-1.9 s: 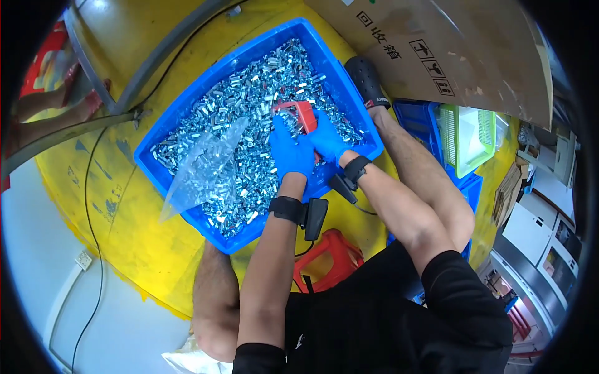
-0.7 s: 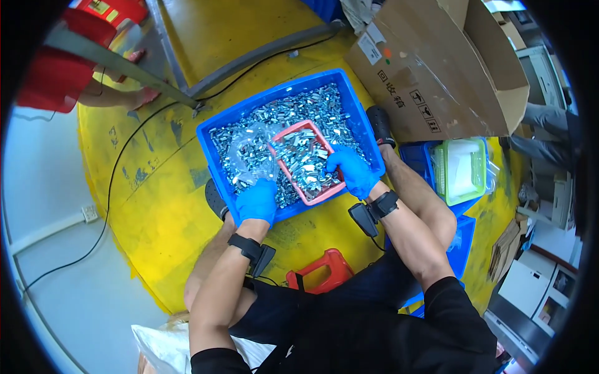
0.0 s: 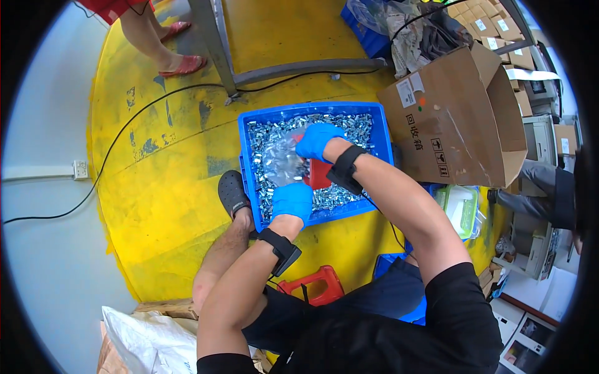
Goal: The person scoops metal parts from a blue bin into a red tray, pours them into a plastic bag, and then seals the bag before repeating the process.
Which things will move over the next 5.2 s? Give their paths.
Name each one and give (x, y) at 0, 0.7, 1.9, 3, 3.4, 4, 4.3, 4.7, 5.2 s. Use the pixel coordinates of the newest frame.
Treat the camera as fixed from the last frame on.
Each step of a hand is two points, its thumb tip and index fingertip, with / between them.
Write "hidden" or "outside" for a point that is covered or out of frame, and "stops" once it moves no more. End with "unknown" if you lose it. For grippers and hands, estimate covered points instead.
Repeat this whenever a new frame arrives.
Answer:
small red plastic tray: (314, 164) (340, 161) (360, 174) stops
clear plastic bag: (285, 159) (286, 156) (286, 159) (320, 176) (476, 306) (406, 280) (412, 270) (427, 277) (427, 277)
left hand: (303, 195)/(302, 198) (292, 185)/(289, 186) (275, 165)/(265, 167) (256, 144)/(257, 135) (299, 143)/(295, 130) (333, 146)/(327, 132) (323, 165)/(319, 149) (322, 186)/(315, 175) (284, 174)/(269, 155)
right hand: (305, 147)/(311, 144) (355, 162)/(354, 155) (296, 169)/(301, 170) (331, 166)/(328, 167) (496, 298)/(502, 289) (414, 287)/(411, 285) (417, 270)/(414, 268) (456, 265)/(450, 263) (392, 151)/(382, 150)

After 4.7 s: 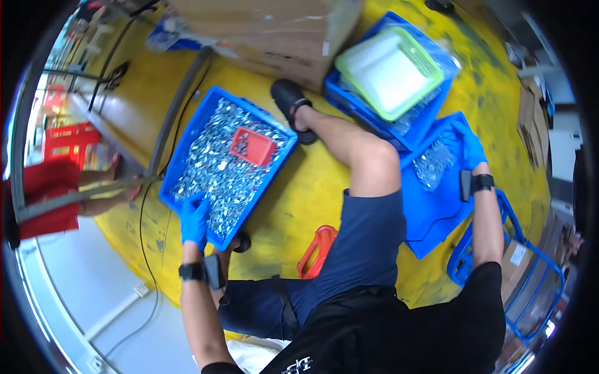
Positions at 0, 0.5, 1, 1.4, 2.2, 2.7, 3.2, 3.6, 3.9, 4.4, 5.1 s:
small red plastic tray: (253, 147) (253, 147) (253, 156) (222, 137) (235, 154) (238, 146) (229, 149) stops
clear plastic bag: hidden hidden hidden hidden hidden hidden hidden (381, 78) (379, 74) (381, 72) (183, 170)
left hand: (207, 201)/(202, 196) (215, 199)/(198, 197) (203, 171)/(188, 171) (204, 171)/(192, 170) (231, 156)/(220, 156) (218, 184)/(211, 183) (201, 205)/(189, 195) (219, 207)/(209, 194) (219, 208)/(210, 194) (205, 205)/(194, 191) (210, 210)/(177, 196)
right hand: (454, 123)/(446, 126) (227, 119)/(226, 126) (267, 139)/(270, 132) (231, 134)/(233, 115) (241, 152)/(243, 142) (242, 165)/(240, 161) (355, 70)/(355, 65) (376, 106)/(373, 102) (386, 93)/(380, 88) (409, 59)/(404, 58) (104, 125)/(118, 124)

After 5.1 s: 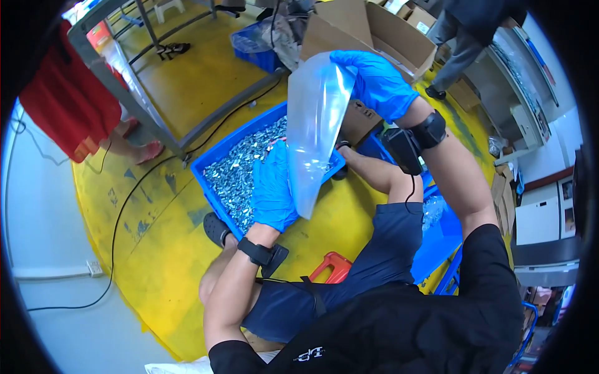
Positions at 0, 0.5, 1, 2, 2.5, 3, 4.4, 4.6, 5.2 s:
small red plastic tray: (286, 155) (286, 155) (286, 155) (286, 155) (286, 155) (286, 155) (287, 167) (294, 159) (295, 190)
clear plastic bag: (315, 126) (280, 180) (268, 172) (287, 173) (296, 170) (266, 171) (262, 184) (263, 180) (263, 176)
left hand: (301, 176)/(287, 146) (280, 179)/(273, 180) (289, 181)/(288, 194) (285, 194)/(279, 195) (282, 194)/(279, 194) (262, 187)/(256, 194) (235, 177)/(231, 189) (239, 174)/(234, 184) (249, 170)/(246, 181)
right hand: (342, 52)/(332, 60) (272, 169)/(282, 170) (284, 162)/(285, 168) (303, 167)/(290, 176) (306, 149)/(284, 159) (278, 148)/(255, 156) (290, 152)/(295, 162) (297, 145)/(296, 153) (297, 169)/(295, 172)

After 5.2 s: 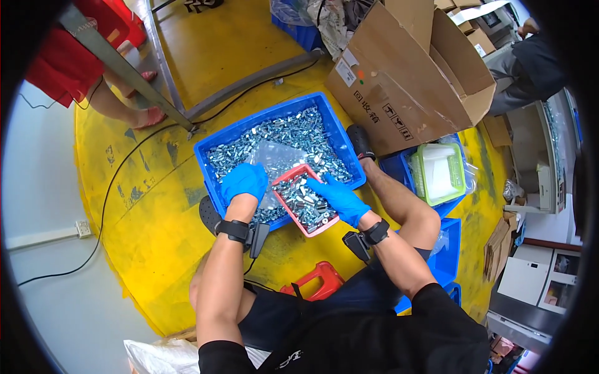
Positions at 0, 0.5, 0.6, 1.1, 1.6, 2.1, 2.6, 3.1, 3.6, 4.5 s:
small red plastic tray: (306, 200) (287, 177) (284, 174) (255, 169) (233, 156) (328, 141) (302, 162) (301, 169) (307, 177) (305, 175)
clear plastic bag: (274, 170) (243, 161) (244, 164) (237, 169) (239, 176) stops
left hand: (260, 167)/(253, 176) (262, 169)/(257, 179) (261, 171)/(257, 179) (232, 180)/(232, 183) (225, 173)/(221, 184) (283, 189)/(263, 200) (298, 198)/(275, 187) (293, 182)/(275, 180) (294, 196)/(279, 187) (307, 173)/(298, 165)
right hand: (314, 182)/(310, 179) (280, 164)/(293, 171) (271, 158)/(285, 164) (235, 151)/(239, 150) (227, 153)/(236, 147) (330, 144)/(331, 142) (314, 175)/(315, 165) (300, 181)/(311, 174) (319, 177)/(320, 168) (318, 184)/(311, 174)

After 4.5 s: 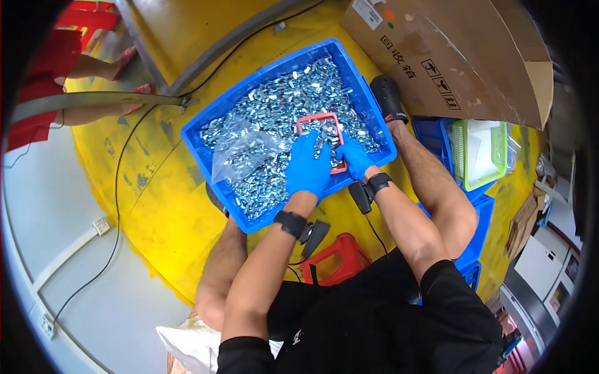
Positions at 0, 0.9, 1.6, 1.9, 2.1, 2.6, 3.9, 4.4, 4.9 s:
small red plastic tray: (321, 143) (293, 172) (245, 161) (242, 155) (246, 149) (233, 149) (334, 132) stops
clear plastic bag: (241, 152) (246, 148) (228, 159) (229, 157) (230, 154) (233, 156) (256, 153) (274, 155) (270, 155)
left hand: (321, 148)/(310, 137) (265, 190)/(265, 189) (236, 189)/(238, 187) (228, 189)/(230, 187) (226, 185)/(230, 185) (230, 184)/(233, 184) (238, 165)/(233, 167) (284, 183)/(283, 174) (230, 180)/(224, 172)
right hand: (337, 153)/(329, 139) (310, 163)/(309, 164) (221, 143)/(231, 129) (213, 141)/(226, 122) (234, 140)/(252, 119) (236, 155)/(245, 135) (267, 163)/(275, 166) (282, 171)/(286, 182) (260, 141)/(270, 143)

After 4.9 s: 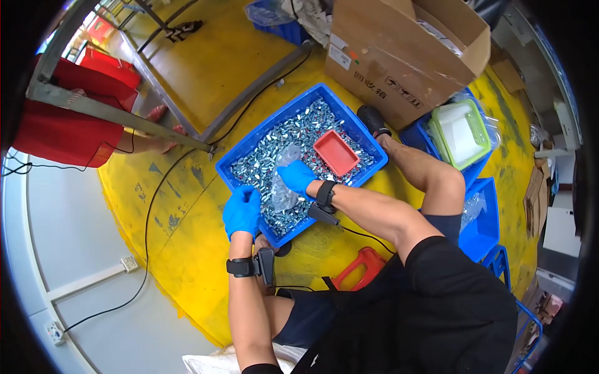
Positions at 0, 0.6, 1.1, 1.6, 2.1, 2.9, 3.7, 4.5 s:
small red plastic tray: (336, 153) (336, 153) (336, 153) (336, 153) (336, 153) (334, 160) (292, 129) (295, 155)
clear plastic bag: (285, 182) (522, 261) (459, 247) (435, 221) (470, 221) hidden hidden hidden
left hand: (257, 193)/(251, 190) (273, 158)/(269, 148) (278, 162)/(273, 143) (293, 199)/(279, 176) (314, 201)/(309, 203) (253, 166)/(235, 162) (263, 152)/(247, 152) (300, 155)/(287, 155)
right hand: (276, 168)/(284, 171) (544, 243)/(536, 233) (466, 246)/(467, 248) (444, 223)/(447, 223) (490, 177)/(484, 177) (344, 150)/(349, 143) (305, 138)/(304, 121) (306, 161)/(307, 155)

